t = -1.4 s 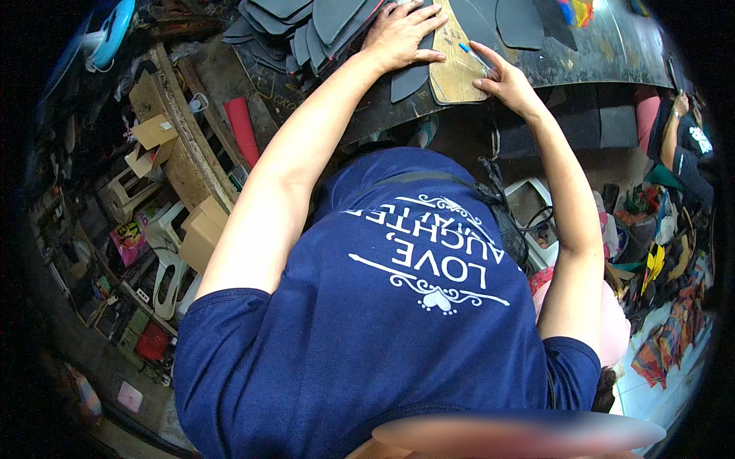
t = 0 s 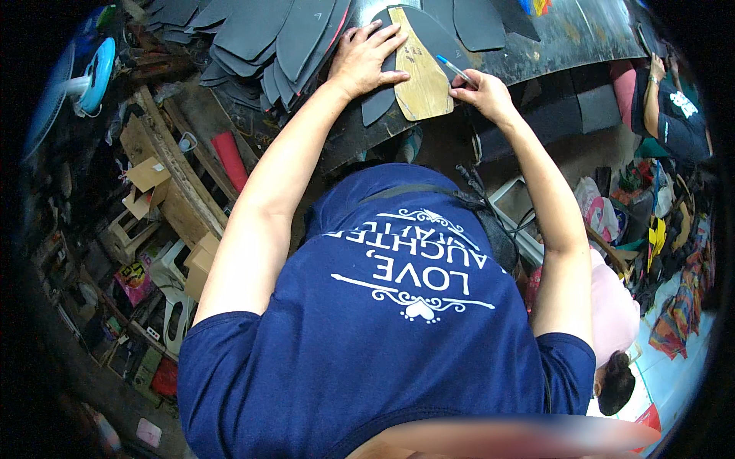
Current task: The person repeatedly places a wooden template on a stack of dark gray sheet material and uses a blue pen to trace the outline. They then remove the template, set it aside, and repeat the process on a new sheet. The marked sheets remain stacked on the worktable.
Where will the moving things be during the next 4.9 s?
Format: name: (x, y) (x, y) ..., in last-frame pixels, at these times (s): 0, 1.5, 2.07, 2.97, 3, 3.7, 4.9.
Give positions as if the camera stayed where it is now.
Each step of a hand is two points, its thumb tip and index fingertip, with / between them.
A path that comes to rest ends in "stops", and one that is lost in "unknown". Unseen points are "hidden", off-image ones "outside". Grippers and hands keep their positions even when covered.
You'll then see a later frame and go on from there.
blue pen: (456, 70) (457, 70) (455, 70) (481, 73) (480, 73) (479, 75) (468, 94)
left hand: (407, 75)/(406, 34) (408, 87)/(405, 31) (405, 89)/(403, 31) (405, 88)/(403, 32) (404, 89)/(402, 33) (405, 94)/(411, 34) (406, 96)/(412, 35)
right hand: (452, 93)/(459, 86) (451, 90)/(461, 84) (451, 89)/(459, 84) (460, 75)/(461, 70) (460, 75)/(461, 70) (458, 78)/(458, 71) (452, 104)/(449, 94)

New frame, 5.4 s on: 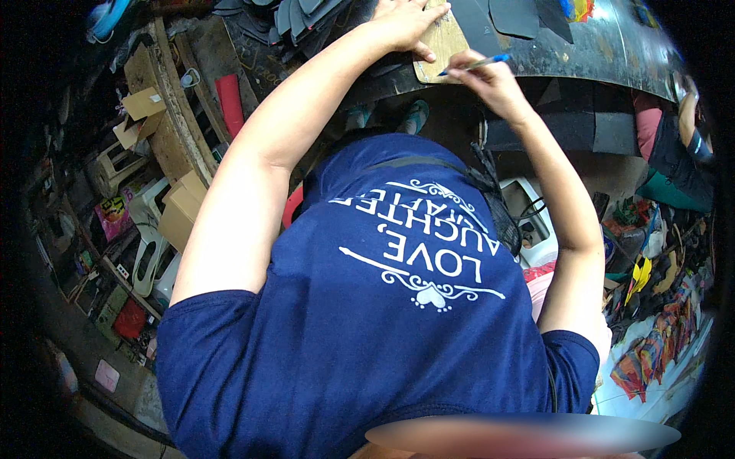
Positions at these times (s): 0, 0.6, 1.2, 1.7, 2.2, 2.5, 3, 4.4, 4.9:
wooden template: (442, 41) (444, 33) (443, 25) (446, 30) (443, 23) (445, 41) (445, 40) (489, 1) outside
blue pen: (475, 64) (452, 61) (458, 40) (445, 52) (462, 36) (502, 47) (514, 42) outside (513, 11)
dark gray sheet piece: (471, 23) (471, 23) (471, 23) (471, 23) (471, 23) (471, 23) (471, 23) outside outside
left hand: (424, 59)/(446, 4) (425, 40)/(445, 4) (429, 39)/(446, 6) (425, 38)/(446, 5) (429, 39)/(445, 8) (430, 37)/(450, 7) (428, 38)/(449, 8) outside (476, 4)/outside
right hand: (452, 75)/(451, 70) (433, 68)/(430, 61) (435, 47)/(430, 41) (427, 58)/(422, 47) (437, 43)/(434, 34) (479, 49)/(480, 45) (490, 43)/(489, 42) (547, 2)/(557, 2) (499, 37)/(533, 4)

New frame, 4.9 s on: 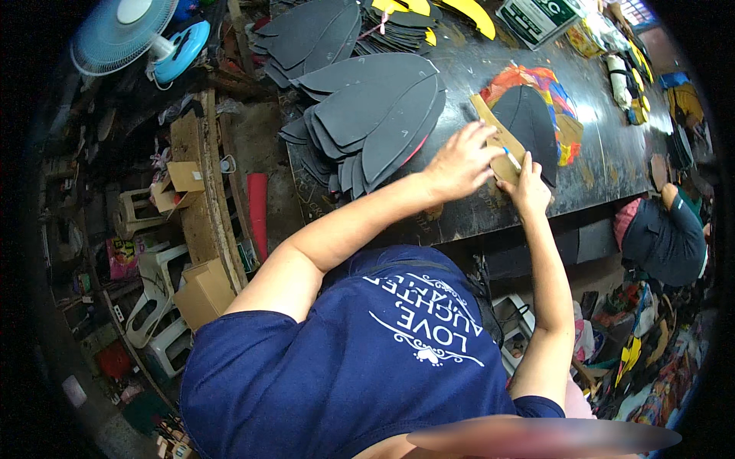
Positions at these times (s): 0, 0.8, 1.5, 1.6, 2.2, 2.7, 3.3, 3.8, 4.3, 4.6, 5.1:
wooden template: (503, 145) (528, 159) (520, 184) (519, 185) (569, 194) (513, 182) (458, 191) stops
blue pen: (513, 161) (556, 173) (549, 197) (548, 200) (595, 219) (544, 195) (472, 200) (477, 200) (480, 198) (480, 199) (478, 206)
dark gray sheet piece: (316, 32) (316, 32) (326, 40) (328, 37) (458, 144) (454, 180) (475, 168) stops
left hand: (487, 172)/(500, 147) (391, 77)/(390, 52) (334, 31)/outside (319, 19)/(306, 1) (388, 46)/(386, 21) (430, 184)/(442, 163) (442, 201)/(450, 171) stops
right hand: (500, 186)/(530, 151) (546, 185)/(552, 179) (536, 208)/(541, 201) (535, 211)/(540, 205) (575, 220)/(582, 211) (528, 209)/(534, 194) (472, 211)/(482, 179) (470, 218)/(476, 181) (475, 216)/(474, 181) (474, 218)/(473, 182) (477, 222)/(476, 183)

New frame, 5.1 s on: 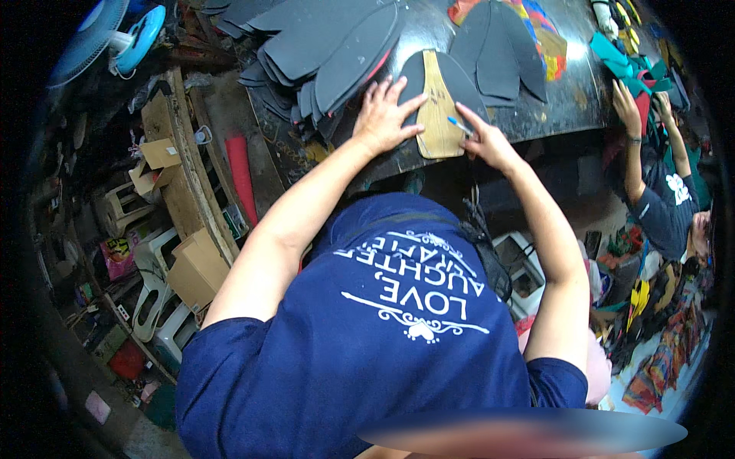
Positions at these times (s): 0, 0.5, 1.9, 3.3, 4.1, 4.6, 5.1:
blue pen: (463, 127) (464, 128) (466, 118) (489, 106) (483, 122) (455, 141) (461, 141)
right hand: (464, 145)/(457, 103) (463, 146)/(457, 105) (463, 136)/(456, 101) (477, 124)/(476, 119) (471, 140)/(465, 135) (461, 155)/(462, 128) (467, 157)/(467, 132)

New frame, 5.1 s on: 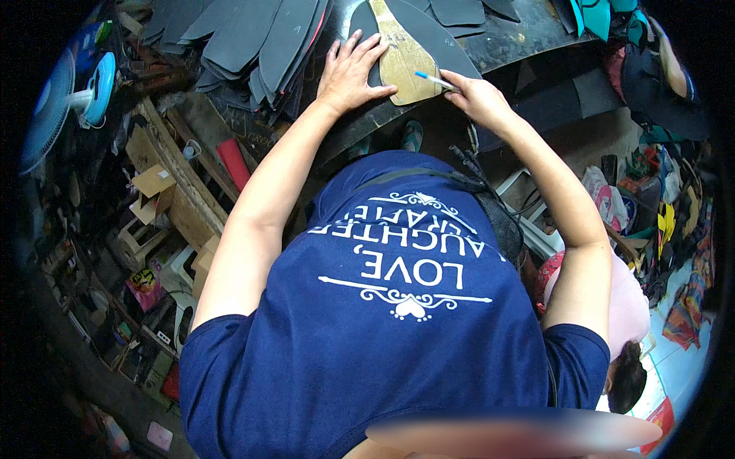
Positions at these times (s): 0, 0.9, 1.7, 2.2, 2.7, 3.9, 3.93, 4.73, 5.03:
blue pen: (438, 81) (447, 51) (447, 50) (446, 50) (446, 49) (444, 46) (444, 46) (453, 36) (490, 48)
left hand: (395, 89)/(387, 42) (399, 88)/(390, 44) (397, 85)/(390, 44) (398, 83)/(390, 42) (396, 81)/(388, 41) (393, 72)/(390, 40) (392, 72)/(389, 40) (401, 85)/(407, 49) (402, 84)/(409, 51)
right hand: (449, 96)/(442, 71) (442, 74)/(446, 73) (442, 74)/(447, 74) (442, 73)/(447, 73) (441, 71)/(446, 71) (440, 70)/(447, 68) (439, 70)/(447, 68) (447, 53)/(451, 62) (465, 46)/(463, 53)

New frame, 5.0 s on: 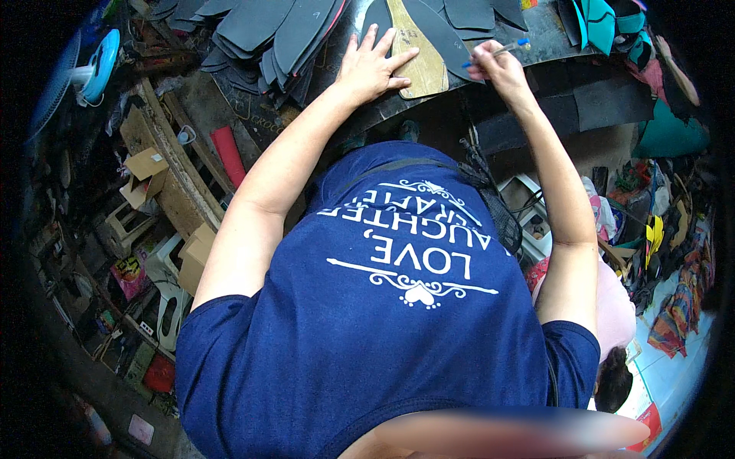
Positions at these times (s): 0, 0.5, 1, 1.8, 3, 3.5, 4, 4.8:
blue pen: (497, 53) (470, 48) (482, 48) (477, 52) (476, 51) (475, 54) (438, 76) (437, 55)
right hand: (474, 49)/(471, 56) (450, 57)/(451, 54) (460, 47)/(459, 49) (454, 56)/(455, 53) (450, 64)/(449, 60) (449, 68)/(448, 66) (420, 90)/(417, 85) (416, 69)/(412, 68)

